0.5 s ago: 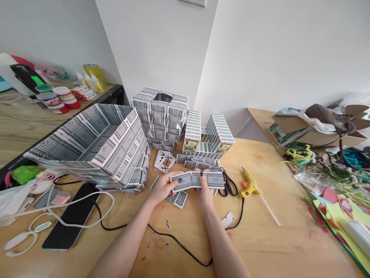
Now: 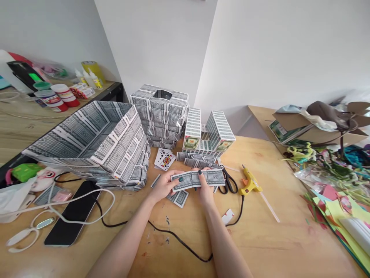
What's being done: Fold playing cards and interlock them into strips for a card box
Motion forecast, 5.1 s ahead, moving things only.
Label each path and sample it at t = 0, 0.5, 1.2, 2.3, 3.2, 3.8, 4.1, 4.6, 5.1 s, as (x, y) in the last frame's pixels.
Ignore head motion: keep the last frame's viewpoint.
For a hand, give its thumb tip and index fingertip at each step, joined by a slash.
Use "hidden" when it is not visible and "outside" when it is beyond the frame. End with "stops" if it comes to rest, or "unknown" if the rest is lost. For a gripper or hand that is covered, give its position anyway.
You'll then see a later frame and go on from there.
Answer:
folded playing card strip: (207, 178) (202, 179) (198, 180) (181, 169) (186, 179) (186, 178) (186, 178) (189, 173) (191, 177)
left hand: (182, 179)/(185, 175) (181, 177)/(183, 173) (182, 177)/(183, 175) (171, 171)/(168, 167) (175, 173)/(175, 171) (175, 172)/(176, 172) (177, 175)/(176, 173) (176, 173)/(170, 163) (177, 175)/(179, 163)
right hand: (201, 173)/(203, 172) (196, 175)/(198, 174) (193, 175)/(194, 175) (206, 175)/(196, 174) (191, 179)/(193, 171) (191, 179)/(194, 172) (190, 179)/(194, 171) (192, 177)/(191, 179) (189, 179)/(189, 184)

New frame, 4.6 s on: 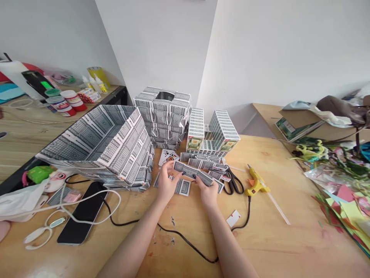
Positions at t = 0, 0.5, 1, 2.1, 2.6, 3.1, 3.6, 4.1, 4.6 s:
folded playing card strip: (194, 173) (195, 177) (194, 177) (187, 180) (189, 172) (193, 164) stops
folded playing card strip: (177, 186) (177, 186) (177, 186) (177, 186) (177, 186) (177, 186) (180, 184) (182, 184) (187, 176)
playing card with a court figure: (169, 158) (169, 158) (169, 158) (169, 158) (169, 158) (170, 160) (171, 168) (172, 167) (180, 168)
left hand: (181, 173)/(174, 163) (182, 175)/(183, 163) (182, 176)/(182, 182) (176, 173)/(169, 186) (171, 169)/(173, 171) (170, 169)/(173, 162) (168, 170)/(172, 165) (162, 168)/(163, 170) (173, 172)/(172, 176)
right hand: (196, 177)/(196, 179) (194, 179)/(193, 184) (193, 179)/(193, 182) (202, 174)/(197, 193) (204, 173)/(199, 182) (185, 184)/(186, 177) (181, 189)/(184, 177) (194, 178)/(195, 183) (191, 178)/(191, 179)

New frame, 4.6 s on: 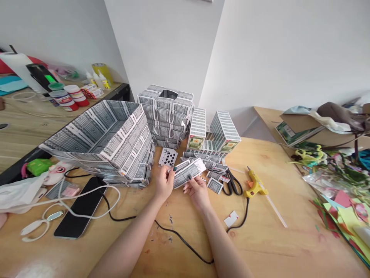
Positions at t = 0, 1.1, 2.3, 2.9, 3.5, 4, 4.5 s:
folded playing card strip: (188, 173) (205, 178) (210, 177) (212, 178) (208, 179) stops
playing card with a court figure: (180, 166) (179, 168) (180, 174) (181, 174) (179, 176) (178, 177) (181, 177)
left hand: (173, 170)/(172, 174) (180, 173)/(176, 162) (178, 181)/(183, 178) (181, 174)/(182, 167) (180, 174)/(180, 168) (181, 174)/(181, 170) (176, 169)/(181, 167)
right hand: (191, 177)/(190, 178) (201, 178)/(207, 165) (204, 176)/(208, 167) (201, 176)/(206, 169) (200, 176)/(205, 172) stops

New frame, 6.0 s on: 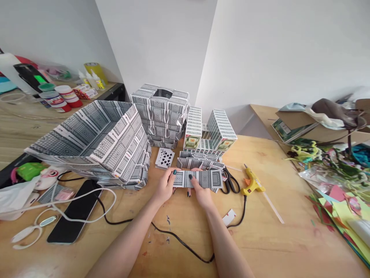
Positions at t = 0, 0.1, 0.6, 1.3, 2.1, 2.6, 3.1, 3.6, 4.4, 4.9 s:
folded playing card strip: (199, 179) (199, 179) (199, 180) (198, 180) (197, 179) (192, 176) (194, 176) (192, 179) (191, 178) (193, 176)
playing card with a court figure: (180, 179) (180, 179) (180, 180) (179, 180) (176, 179) (172, 175) stops
right hand: (193, 176)/(193, 174) (192, 177)/(192, 174) (191, 177)/(191, 174) (190, 177)/(191, 175) (193, 176)/(193, 171) (194, 177)/(195, 174) (198, 177)/(194, 170) (194, 180)/(192, 171) (192, 176)/(194, 180) (193, 175)/(196, 181)

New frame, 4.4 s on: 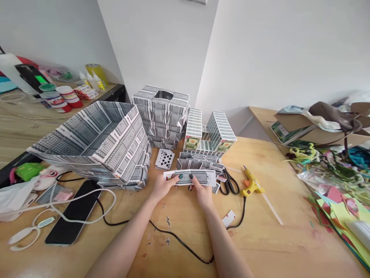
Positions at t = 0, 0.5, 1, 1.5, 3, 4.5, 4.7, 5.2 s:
left hand: (182, 178)/(182, 176) (178, 175)/(179, 172) (176, 173)/(178, 173) (179, 178)/(184, 176) (180, 175)/(182, 177) (177, 172)/(176, 177) (182, 178)/(182, 176) (185, 180)/(185, 177)
right hand: (193, 177)/(194, 181) (194, 176)/(196, 182) (190, 177)/(189, 185) (192, 176)/(190, 185) (190, 178)/(186, 185) (198, 174)/(195, 173) (195, 175)/(193, 177) (193, 177)/(190, 175)

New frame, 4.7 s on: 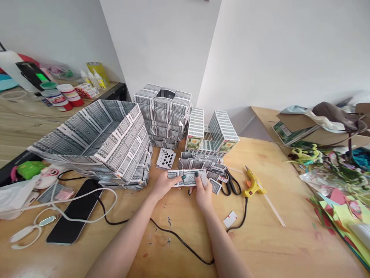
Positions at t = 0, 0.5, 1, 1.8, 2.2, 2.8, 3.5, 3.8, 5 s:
left hand: (184, 178)/(183, 176) (187, 180)/(186, 177) (186, 181)/(184, 181) (189, 183)/(187, 186) (190, 185)/(188, 183) (186, 180)/(183, 180) (187, 182)/(185, 180) (187, 182)/(184, 181) (189, 186)/(185, 188)
right hand: (197, 176)/(194, 177) (195, 177)/(191, 175) (193, 180)/(194, 168) (199, 178)/(195, 171) (197, 178)/(194, 171) (203, 177)/(190, 174) (199, 175)/(188, 171) (196, 176)/(189, 176) (200, 175)/(193, 187)

